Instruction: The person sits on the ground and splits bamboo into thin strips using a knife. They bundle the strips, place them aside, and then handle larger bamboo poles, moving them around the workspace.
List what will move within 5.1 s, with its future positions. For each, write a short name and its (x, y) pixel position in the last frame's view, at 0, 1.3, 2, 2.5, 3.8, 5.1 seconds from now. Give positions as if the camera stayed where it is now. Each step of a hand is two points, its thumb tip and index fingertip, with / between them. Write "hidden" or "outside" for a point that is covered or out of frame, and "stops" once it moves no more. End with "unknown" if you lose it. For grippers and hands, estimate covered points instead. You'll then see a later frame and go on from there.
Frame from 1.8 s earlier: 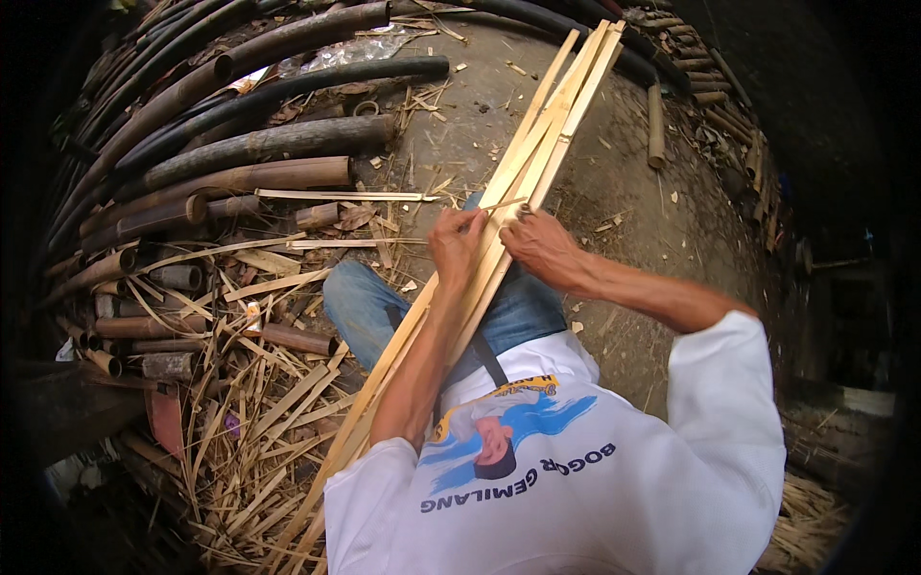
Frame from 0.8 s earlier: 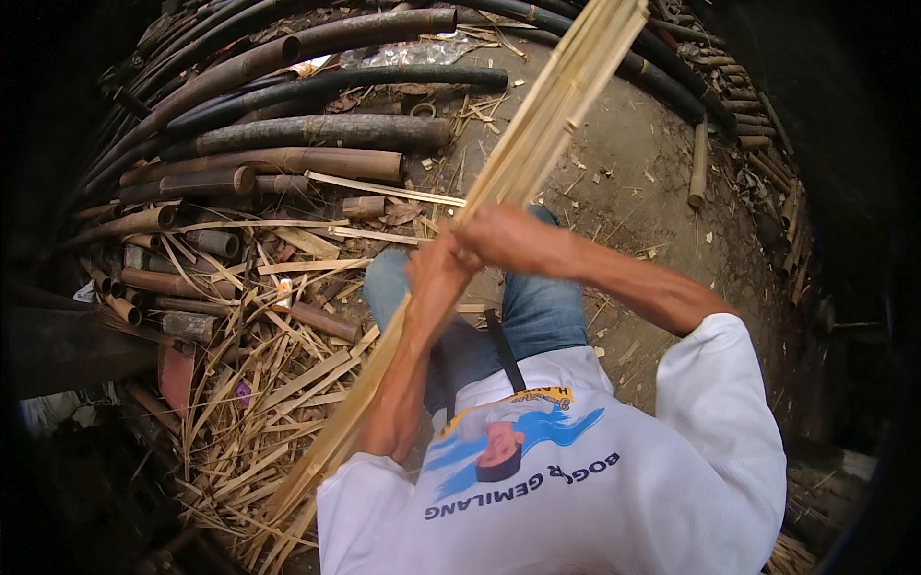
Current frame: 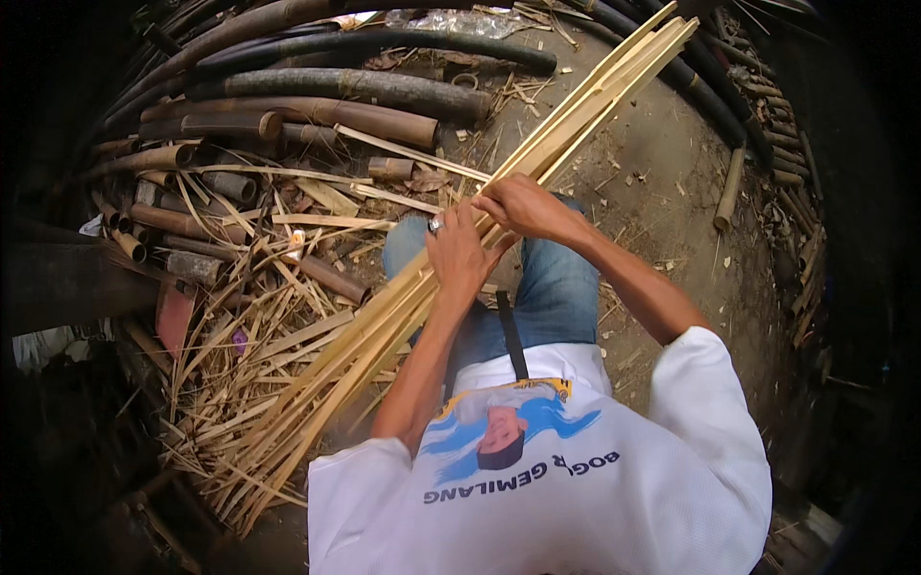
bundle of split bamboo strips: (439, 273) (444, 286) (441, 286) (434, 296) (431, 303) (439, 295)
left hand: (502, 234)/(467, 202) (514, 242)/(490, 212) (512, 236)/(489, 209) (512, 237)/(490, 209) (500, 225)/(475, 217) (484, 251)/(473, 223)
right hand: (474, 206)/(493, 212) (521, 239)/(489, 225) (528, 222)/(526, 211) (494, 220)/(508, 230) (492, 204)/(501, 196) (514, 218)/(519, 216)

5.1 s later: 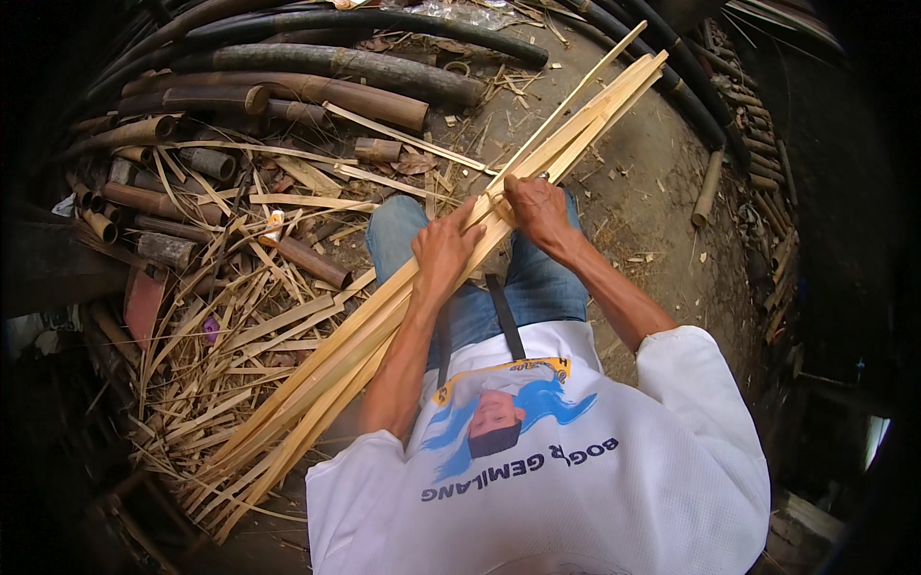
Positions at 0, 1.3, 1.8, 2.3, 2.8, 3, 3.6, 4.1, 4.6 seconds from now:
bundle of split bamboo strips: (432, 273) (454, 264) (454, 268) (432, 275) (406, 375) (385, 398) (389, 561) outside outside
left hand: (481, 230)/(471, 201) (505, 190)/(499, 200) (510, 199)/(497, 206) (354, 254)/(332, 245) (323, 470)/(323, 436) (285, 449)/(272, 412) outside/(397, 556) unknown
right hand: (512, 199)/(517, 196) (517, 204)/(517, 197) (518, 223)/(516, 209) (506, 219)/(493, 176) (557, 278)/(489, 248) (634, 272)/(554, 215) (869, 205)/(846, 125) (831, 145)/(818, 114) (847, 212)/(843, 217)

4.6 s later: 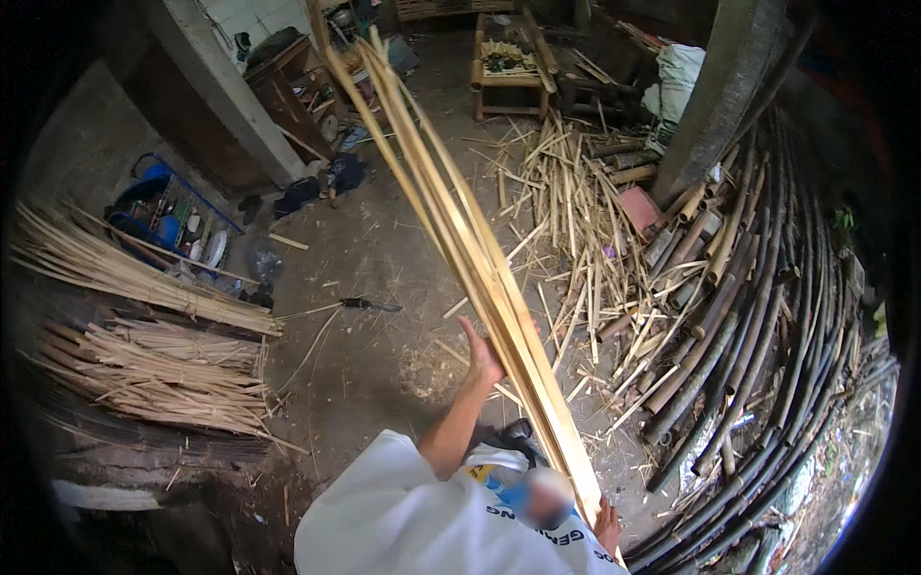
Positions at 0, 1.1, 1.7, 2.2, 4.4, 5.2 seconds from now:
bundle of split bamboo strips: (497, 302) (410, 356) (372, 295) (253, 243) (121, 260) (131, 262)
left hand: (468, 316)/(518, 313) (387, 356)/(422, 356) (337, 313)/(387, 293) (194, 256)/(239, 223) (83, 234)/(84, 233) (219, 387)/(223, 390)
right hand: (596, 518)/(606, 495) (444, 451)/(463, 429) (460, 440)/(480, 399) (343, 369)/(357, 321) (107, 254)/(106, 237) (128, 265)/(131, 259)

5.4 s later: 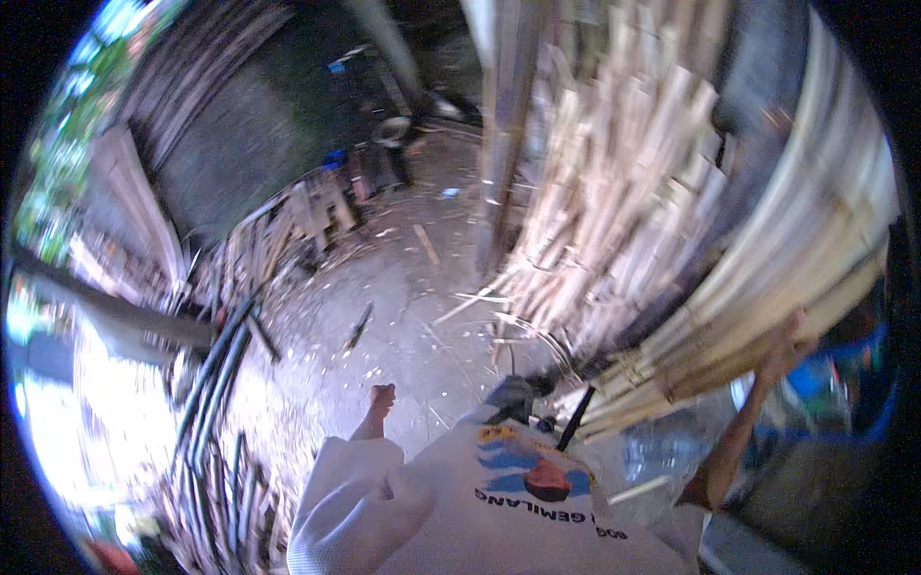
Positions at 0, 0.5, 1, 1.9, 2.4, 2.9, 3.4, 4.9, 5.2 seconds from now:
bundle of split bamboo strips: (770, 323) (724, 340) hidden hidden hidden hidden hidden hidden hidden
thick black bamboo pole: hidden (197, 389) (197, 389) (197, 389) (197, 389) (197, 389) (197, 389) (166, 383) (159, 379)
left hand: (394, 386)/(395, 386) (439, 447)/(444, 450) (394, 461)/(401, 462) (324, 477)/(335, 479) (259, 433)/(276, 434) (203, 417)/(214, 414) (209, 394)/(221, 401) (185, 388)/(191, 377) (178, 375)/(177, 363)
right hand: (796, 317)/(803, 317) (664, 312)/(679, 301) (429, 404)/(435, 401) (328, 370)/(335, 367) (243, 353)/(245, 352) (244, 340)/(248, 339) (216, 339)/(217, 334) (189, 330)/(203, 324) (173, 320)/(183, 316)

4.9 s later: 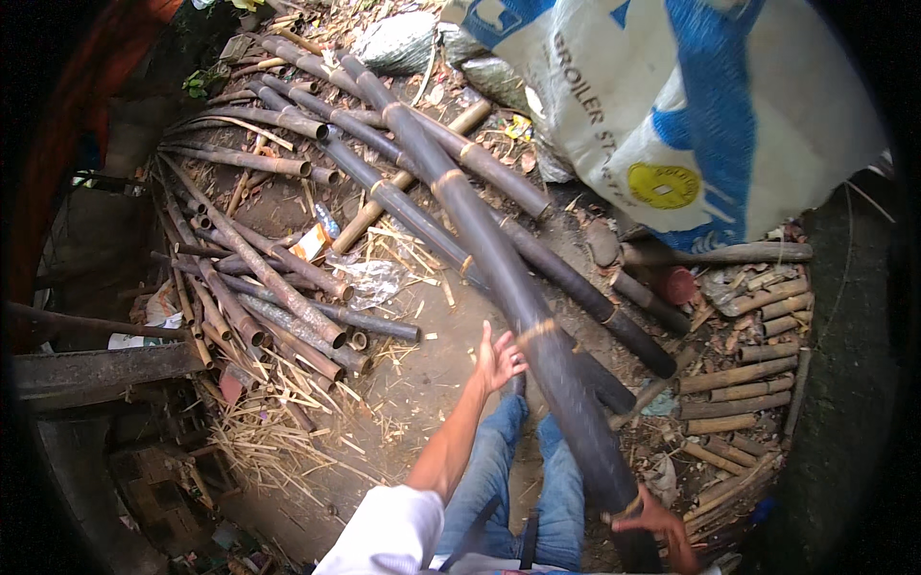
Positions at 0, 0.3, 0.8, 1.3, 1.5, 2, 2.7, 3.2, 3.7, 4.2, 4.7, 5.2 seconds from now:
thick black bamboo pole: (489, 252) (490, 299) (444, 309) (329, 366) (285, 364) (267, 373) (282, 378) (266, 382) (272, 368) (248, 343) (232, 321) (232, 321)
left hand: (488, 324)/(527, 333) (523, 350)/(565, 360) (536, 435)/(576, 444) (435, 447)/(472, 444) (375, 432)/(404, 426) (284, 396)/(314, 387) (374, 452)/(389, 447) (383, 455)/(397, 446) (333, 434)/(363, 425) (299, 412)/(316, 401) (358, 450)/(371, 456) (349, 416)/(356, 416)
right hand: (617, 521)/(635, 485) outside/(638, 559) (618, 566)/(640, 534) (624, 562)/(644, 531) (594, 567)/(617, 539) (447, 565)/(486, 527) (322, 430)/(341, 411) (465, 561)/(502, 525) (376, 493)/(409, 460) (310, 416)/(319, 401) (512, 471)/(519, 474) (411, 460)/(418, 456)

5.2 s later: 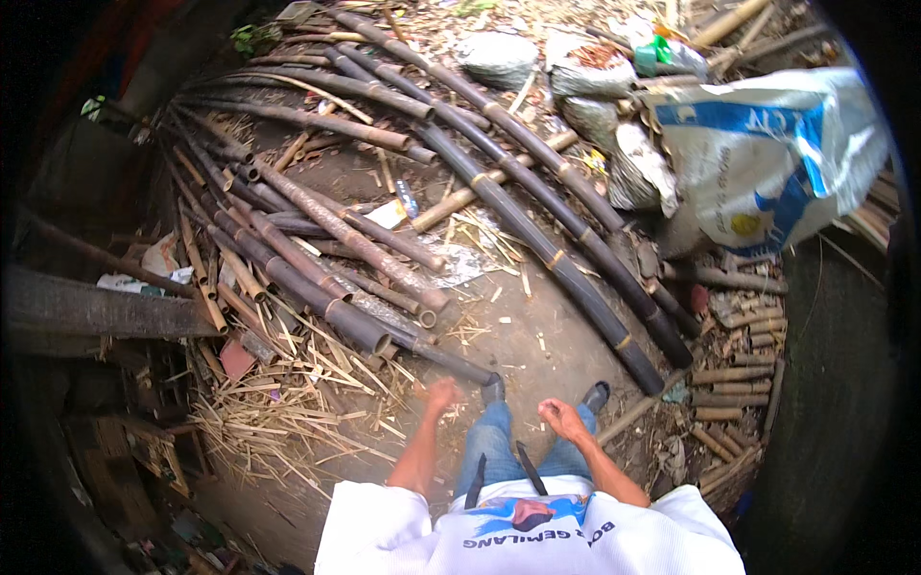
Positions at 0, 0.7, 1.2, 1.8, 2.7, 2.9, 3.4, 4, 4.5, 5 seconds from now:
thick brown bamboo pole: (489, 109) (489, 109) (489, 109) (489, 109) (548, 191) (582, 201) (571, 215) (561, 198) (548, 195) (529, 255)
left hand: (453, 380)/(454, 382) (594, 420)/(572, 413) (611, 382)/(588, 369) (587, 316)/(570, 304) (549, 231)/(559, 246) (572, 225)/(597, 233) (661, 340)/(675, 340) (550, 233)/(577, 239) (592, 275)/(618, 279) (585, 324)/(615, 320)
right hand: (544, 411)/(545, 408) (664, 398)/(672, 395) (622, 323)/(623, 323) (628, 228)/(625, 242) (704, 375)/(694, 384) (744, 416)/(738, 430) (672, 292)/(664, 296) (691, 348)/(681, 360) (704, 433)/(718, 410) (706, 471)/(721, 438)

